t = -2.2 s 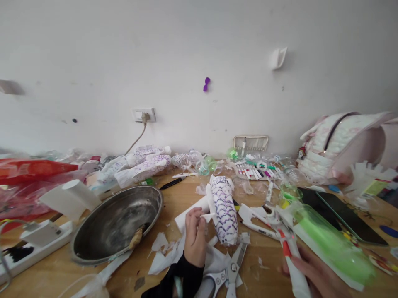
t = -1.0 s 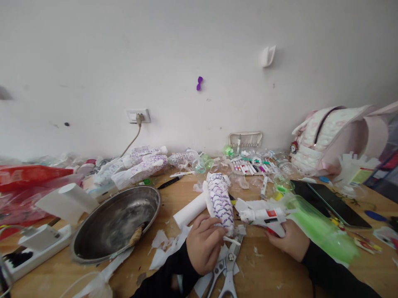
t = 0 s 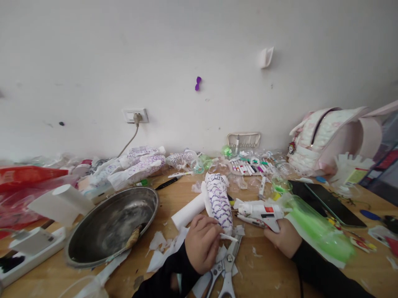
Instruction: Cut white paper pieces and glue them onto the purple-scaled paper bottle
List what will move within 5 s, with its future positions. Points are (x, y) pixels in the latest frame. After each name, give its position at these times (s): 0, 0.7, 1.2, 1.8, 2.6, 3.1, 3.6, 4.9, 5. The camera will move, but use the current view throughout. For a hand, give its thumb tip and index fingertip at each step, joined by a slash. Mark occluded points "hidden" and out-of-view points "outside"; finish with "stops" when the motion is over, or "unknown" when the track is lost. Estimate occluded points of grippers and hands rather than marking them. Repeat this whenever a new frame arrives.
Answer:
white hot glue gun: (264, 212) (267, 220) (277, 223) (292, 228) (284, 241) (289, 241) stops
small white paper piece: (228, 238) (226, 233) (220, 223) (223, 236) (227, 228) (223, 232) (244, 212) (237, 212) (232, 219)
left hand: (216, 237)/(225, 235) (213, 233)/(223, 232) (213, 223)/(217, 225) (214, 232)/(220, 235) (217, 228)/(223, 228) (218, 230)/(222, 235) (216, 232)/(225, 225) (217, 233)/(228, 228) (219, 234)/(225, 224)
right hand: (265, 228)/(268, 237) (270, 236)/(267, 238) unknown

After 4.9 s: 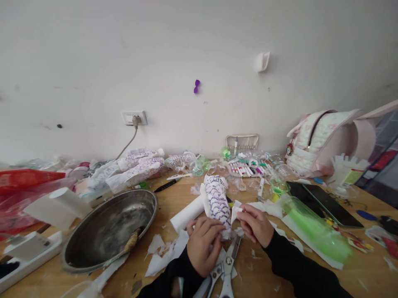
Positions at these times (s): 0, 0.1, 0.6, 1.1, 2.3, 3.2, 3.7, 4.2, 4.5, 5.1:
small white paper piece: (236, 214) (231, 221) (225, 241) (238, 213) (236, 219) (233, 214) stops
left hand: (216, 235)/(227, 230) (218, 236)/(224, 226) (217, 240)/(226, 240) (219, 236)/(228, 226) (218, 236)/(228, 229) (219, 237)/(228, 231) stops
right hand: (238, 212)/(243, 221) (235, 221)/(237, 230) (226, 241)/(229, 248) (241, 215)/(241, 224) (238, 216)/(241, 227) (236, 211)/(240, 223) (236, 209)/(238, 220) (235, 208)/(237, 219) (235, 208)/(236, 217) (237, 210)/(240, 220)

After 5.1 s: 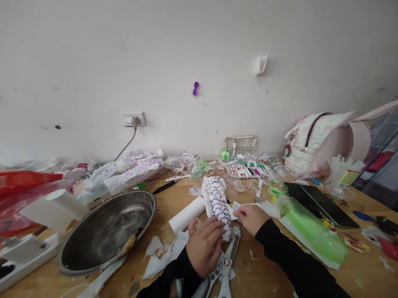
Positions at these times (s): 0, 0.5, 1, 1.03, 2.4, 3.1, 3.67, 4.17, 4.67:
white hot glue gun: hidden hidden hidden hidden (287, 228) (280, 199) (260, 213) stops
left hand: (217, 240)/(227, 234) (218, 240)/(228, 235) (218, 242)/(227, 234) (217, 241)/(227, 234) (221, 242)/(222, 220) (219, 246)/(224, 222) stops
right hand: (235, 211)/(238, 221) (234, 211)/(236, 220) (233, 211)/(235, 220) (233, 211)/(235, 220) (287, 244)/(285, 233) (271, 203)/(267, 209) (257, 225)/(262, 236) (257, 228)/(263, 235) (257, 228)/(266, 237)

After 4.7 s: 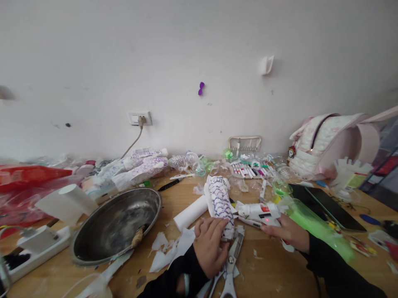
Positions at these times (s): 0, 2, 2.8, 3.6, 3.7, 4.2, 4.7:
white hot glue gun: (262, 214) hidden (261, 206) (260, 205) (260, 205) (262, 204) (266, 205)
small white paper piece: (233, 210) (233, 210) (226, 216) stops
left hand: (222, 244)/(229, 222) (224, 243)/(229, 222) (217, 230)/(222, 226) (216, 231)/(218, 236) (220, 236)/(222, 245) (224, 246)/(222, 250) (206, 236)/(212, 247)

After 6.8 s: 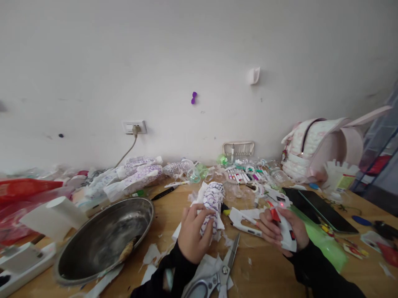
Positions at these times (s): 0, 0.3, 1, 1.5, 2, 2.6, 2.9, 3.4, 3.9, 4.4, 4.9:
white hot glue gun: (279, 207) (285, 200) (284, 200) (279, 204) (268, 223) (257, 237) (258, 239) (258, 240) (255, 243) (252, 245) (253, 248)
small white paper piece: (220, 223) (220, 224) (221, 226) (219, 221) (211, 220) (211, 221) (214, 227) (214, 228) (212, 226) (211, 225) (209, 223)
left hand: (209, 220)/(215, 215) (254, 213)/(252, 198) (210, 258)/(210, 258) (211, 233)/(202, 207) (215, 235)/(201, 214) (213, 236)/(199, 212) (215, 241)/(200, 214) (216, 242)/(200, 214) (214, 240)/(199, 214) (214, 238)/(198, 213) (212, 235)/(198, 213)
right hand: (278, 208)/(272, 222) (289, 200)/(290, 219) (276, 195)/(268, 201) (269, 203)/(263, 208) (255, 231)/(248, 232) (246, 245)/(245, 241) (246, 246)/(245, 242) (246, 247)/(246, 249) (244, 254)/(244, 254) (244, 256)/(243, 258) (245, 256)/(245, 263)

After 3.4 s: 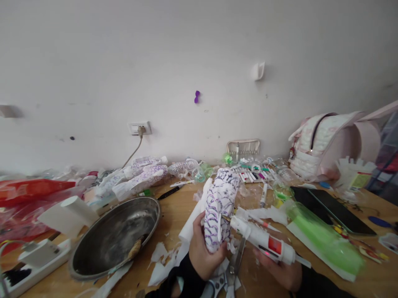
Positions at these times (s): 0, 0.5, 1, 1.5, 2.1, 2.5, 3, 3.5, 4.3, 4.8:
white hot glue gun: (265, 240) (262, 243) (259, 245) (260, 248) (258, 245) (255, 246) (256, 242) (257, 241) (263, 226) (256, 229)
small white paper piece: (220, 227) (218, 225) (216, 223) (215, 222) (214, 217) (217, 217) (214, 216) (216, 218) (223, 221) (226, 221)
left hand: (221, 240)/(205, 213) (220, 239)/(204, 213) (219, 237)/(203, 212) (218, 234)/(203, 212) (218, 233)/(204, 211) (219, 234)/(205, 212) (220, 232)/(205, 211) (220, 234)/(205, 212) (222, 237)/(208, 210) (215, 233)/(209, 206)
right hand: (253, 247)/(252, 249) (251, 254)/(250, 253) (250, 256)/(249, 258) (252, 256)/(252, 263) (252, 256)/(248, 254) (251, 255)/(248, 260) (253, 252)/(253, 259) (253, 251)/(255, 258) (256, 236)/(252, 231) (253, 236)/(251, 232)

